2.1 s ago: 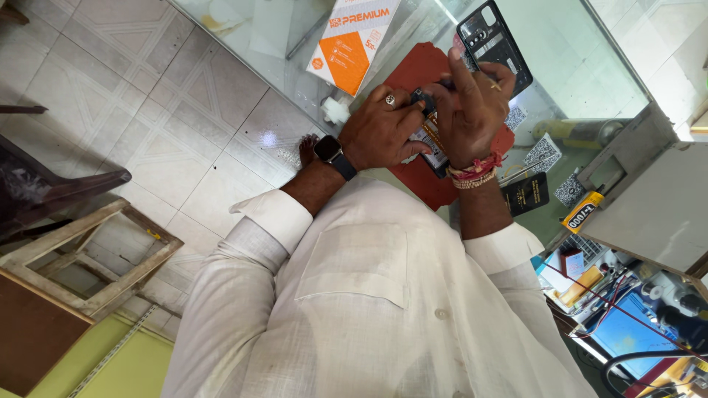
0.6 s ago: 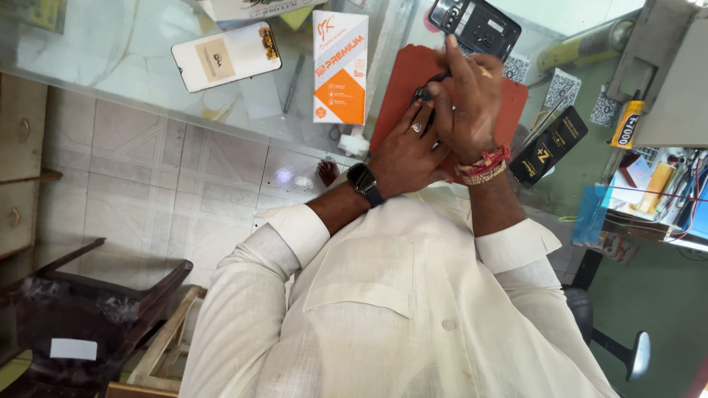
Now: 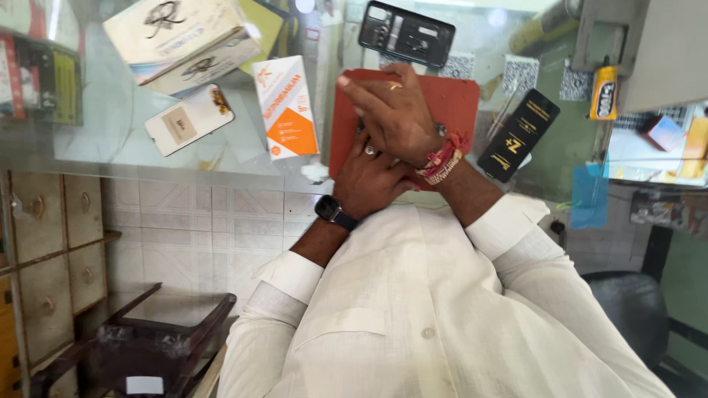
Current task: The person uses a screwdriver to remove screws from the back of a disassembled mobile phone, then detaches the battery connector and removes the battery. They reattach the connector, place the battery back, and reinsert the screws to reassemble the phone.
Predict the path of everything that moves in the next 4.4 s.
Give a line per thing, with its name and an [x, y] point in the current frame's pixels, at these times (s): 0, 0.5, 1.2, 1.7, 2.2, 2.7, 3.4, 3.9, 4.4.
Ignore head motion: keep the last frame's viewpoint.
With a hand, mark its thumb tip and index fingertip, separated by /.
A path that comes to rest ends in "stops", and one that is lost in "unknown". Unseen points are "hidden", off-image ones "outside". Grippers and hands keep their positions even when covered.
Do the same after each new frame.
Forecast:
black and blue precision screwdriver: hidden hidden [500, 64] [490, 70] [490, 72] [481, 142] [471, 147] [471, 146] [448, 159]
right hand: [356, 106]/[344, 82] [359, 106]/[345, 73] [484, 73]/[543, 33] [477, 77]/[530, 37] [478, 76]/[532, 39] [471, 144]/[528, 113] [461, 150]/[510, 120] [461, 150]/[507, 121] [442, 164]/[450, 150]

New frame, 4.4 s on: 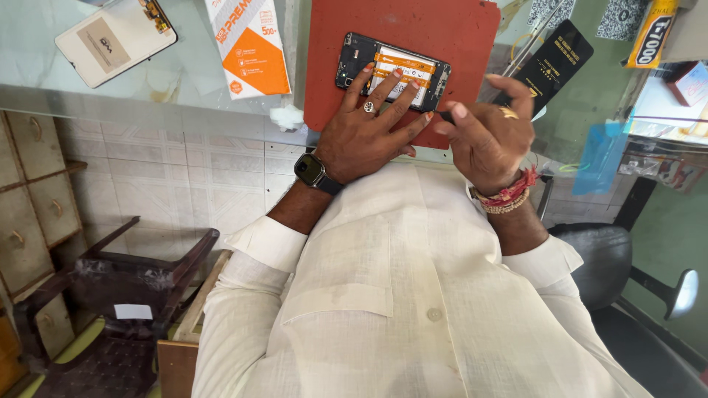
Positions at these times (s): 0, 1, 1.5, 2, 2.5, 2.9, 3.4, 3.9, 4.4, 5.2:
black and blue precision screwdriver: [454, 116] [446, 121] [448, 125] [443, 127] [453, 123] [470, 102] outside outside outside [498, 79]
right hand: [446, 121]/[458, 106] [454, 120]/[457, 101] [432, 133]/[452, 107] [428, 137]/[445, 114] [434, 126]/[436, 115] [450, 104]/[477, 79] outside outside outside [482, 80]/[548, 50]

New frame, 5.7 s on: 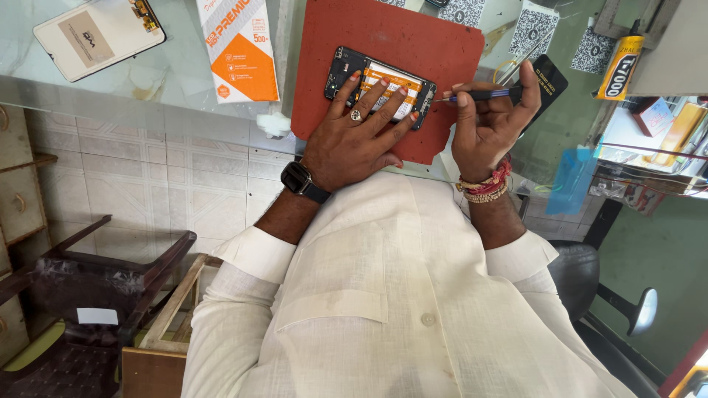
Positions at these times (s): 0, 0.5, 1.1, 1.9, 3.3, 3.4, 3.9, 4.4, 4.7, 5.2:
black and blue precision screwdriver: [480, 95] [464, 106] [457, 102] [453, 108] [448, 110] [450, 104] outside outside [451, 78] [476, 103]
right hand: [464, 94]/[525, 70] [456, 103]/[480, 80] [449, 97]/[469, 63] [436, 110]/[460, 82] [441, 106]/[451, 82] [440, 103]/[456, 66] outside outside [446, 64]/[450, 62] [465, 82]/[471, 81]

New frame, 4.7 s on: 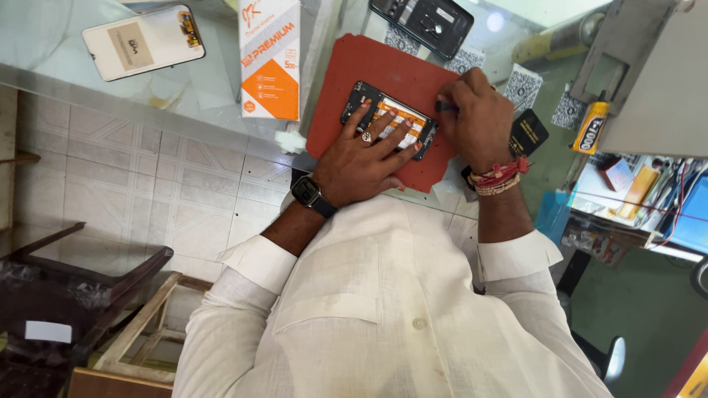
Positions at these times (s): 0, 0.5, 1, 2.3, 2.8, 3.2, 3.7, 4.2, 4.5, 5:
black and blue precision screwdriver: [447, 107] [468, 130] [451, 140] [484, 124] [479, 123] [469, 120] stops
right hand: [443, 95]/[446, 93] [458, 112]/[464, 111] [447, 124]/[444, 118] [475, 122]/[522, 105] [468, 122]/[509, 103] [461, 121]/[486, 97] [447, 115]/[475, 86] [450, 117]/[479, 85] stops

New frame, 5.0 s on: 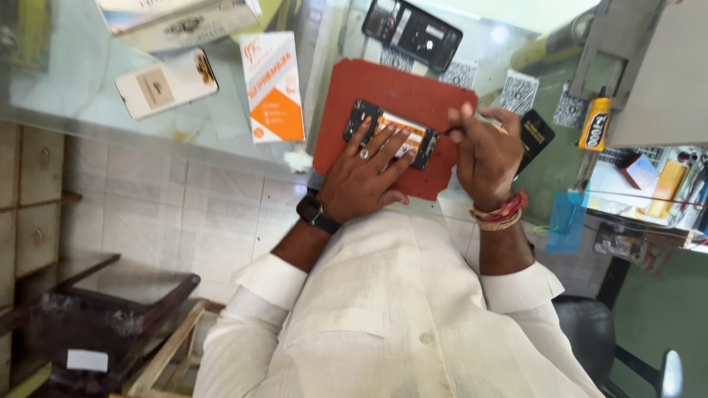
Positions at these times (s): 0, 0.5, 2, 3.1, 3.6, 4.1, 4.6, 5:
black and blue precision screwdriver: [458, 129] hidden hidden hidden hidden hidden [528, 84] [477, 82]
left hand: [410, 204]/[412, 154] [383, 179]/[383, 141] [349, 195]/[340, 152] [349, 190]/[339, 147] [353, 175]/[351, 137] [377, 167]/[373, 126] [390, 173]/[385, 132] [388, 170]/[376, 130]
right hand: [448, 130]/[466, 101] [435, 120]/[440, 82] [417, 138]/[437, 105] [446, 145]/[507, 116] [446, 153]/[499, 122] [455, 128]/[494, 102] [510, 85]/[586, 62] [458, 87]/[520, 50]

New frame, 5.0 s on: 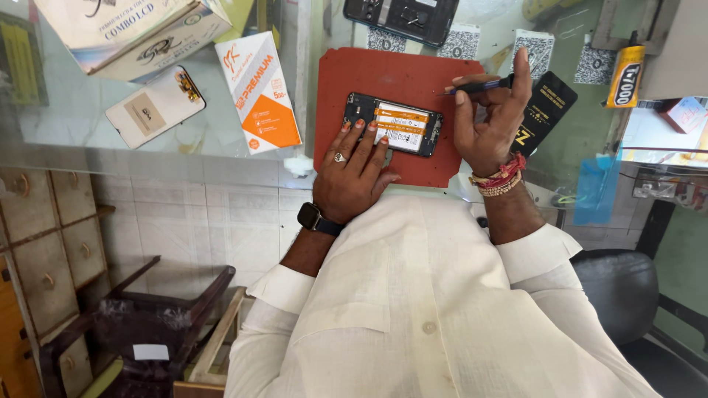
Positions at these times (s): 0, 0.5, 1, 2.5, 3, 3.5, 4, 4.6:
black and blue precision screwdriver: [482, 85] [479, 85] [479, 84] [475, 115] [475, 114] [468, 118] [449, 120] [437, 125]
left hand: [399, 176]/[384, 139] [398, 177]/[385, 137] [398, 176]/[387, 137] [400, 179]/[391, 142] [400, 177]/[390, 142] [401, 176]/[393, 139] [402, 177]/[394, 138] [415, 194]/[420, 152]
right hand: [464, 90]/[524, 52] [464, 91]/[518, 62] [466, 89]/[523, 61] [460, 116]/[517, 92] [458, 117]/[516, 92] [451, 120]/[499, 91] [439, 123]/[445, 97] [442, 122]/[439, 94]

